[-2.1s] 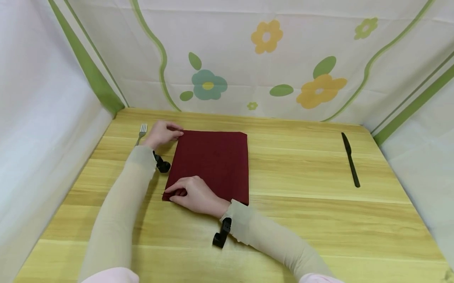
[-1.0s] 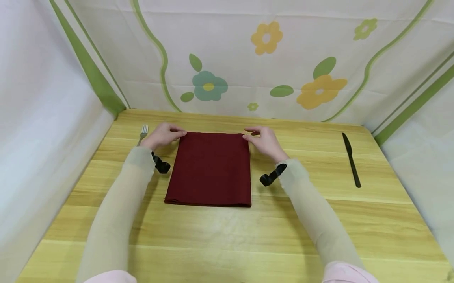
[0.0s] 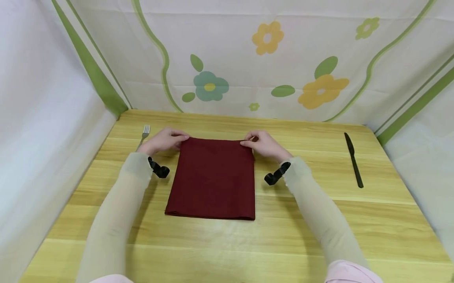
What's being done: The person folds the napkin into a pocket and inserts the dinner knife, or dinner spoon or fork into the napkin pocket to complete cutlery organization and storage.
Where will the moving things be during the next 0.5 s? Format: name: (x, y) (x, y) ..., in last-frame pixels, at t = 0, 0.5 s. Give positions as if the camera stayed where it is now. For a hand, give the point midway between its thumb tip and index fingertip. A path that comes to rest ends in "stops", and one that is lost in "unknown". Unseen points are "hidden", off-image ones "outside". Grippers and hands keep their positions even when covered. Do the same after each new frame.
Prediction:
right hand: (243, 144) (256, 151)

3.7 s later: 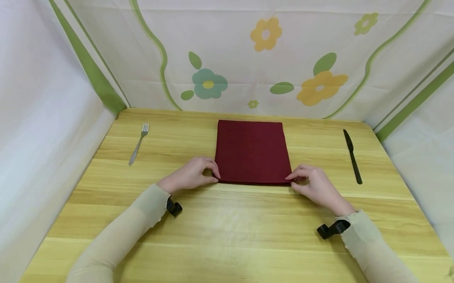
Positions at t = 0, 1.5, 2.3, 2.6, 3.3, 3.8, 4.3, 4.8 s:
dark red cloth napkin: (252, 152) (253, 153) (252, 153) (251, 153) (249, 155) (248, 157) (247, 159) (258, 160)
left hand: (218, 181) (221, 154) (223, 117) (224, 119) (221, 123) (216, 125) (214, 125) (218, 138)
right hand: (291, 183) (293, 174) (292, 179) (292, 180) (293, 184) (292, 184) (295, 179) (307, 161)

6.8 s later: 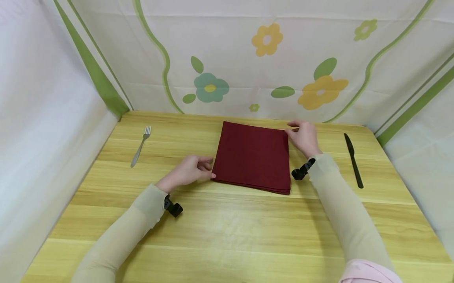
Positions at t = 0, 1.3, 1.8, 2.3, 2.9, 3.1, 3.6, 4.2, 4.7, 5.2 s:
left hand: (214, 166) (259, 174) (268, 182) (270, 184) (272, 186) (272, 186) (278, 186) (280, 181) stops
right hand: (288, 126) (296, 156) (295, 171) (293, 181) (292, 185) (289, 183) (287, 176) (286, 177) (286, 178) (293, 178)

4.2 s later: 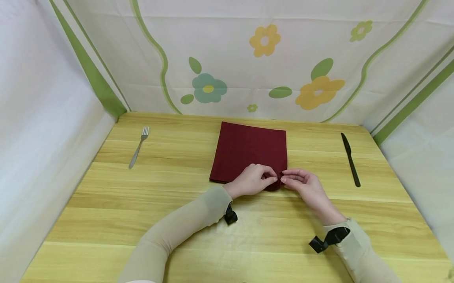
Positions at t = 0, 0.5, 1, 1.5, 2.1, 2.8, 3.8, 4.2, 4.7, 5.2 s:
left hand: (278, 181) (279, 179) (277, 179) (279, 180) (272, 168) (243, 144) (223, 125) (221, 124) (217, 126) (217, 126)
right hand: (285, 176) (285, 178) (291, 177) (298, 176) (297, 182) (296, 183) stops

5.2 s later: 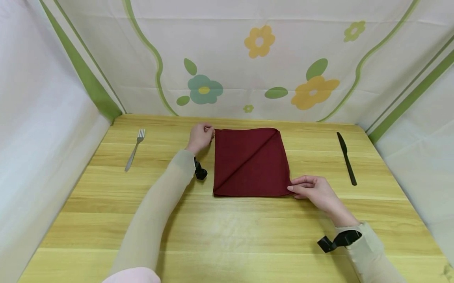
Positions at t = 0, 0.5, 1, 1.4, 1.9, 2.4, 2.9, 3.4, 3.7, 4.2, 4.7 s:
left hand: (213, 127) (212, 128) (208, 146) (212, 165) (212, 181) (214, 192) (212, 198) (207, 202) (208, 202) (208, 200) (210, 198)
right hand: (292, 186) (297, 183) (300, 160) (295, 145) (287, 132) (278, 129) (277, 132) (281, 138) stops

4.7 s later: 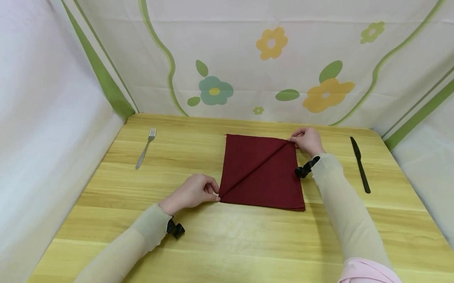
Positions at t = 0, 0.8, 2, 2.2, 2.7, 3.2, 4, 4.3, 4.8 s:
left hand: (217, 199) (218, 177) (227, 124) (228, 125) (228, 134) (230, 140) stops
right hand: (292, 138) (294, 130) (249, 165) (241, 175) (227, 198) (222, 204) (221, 200) (222, 200) (227, 199)

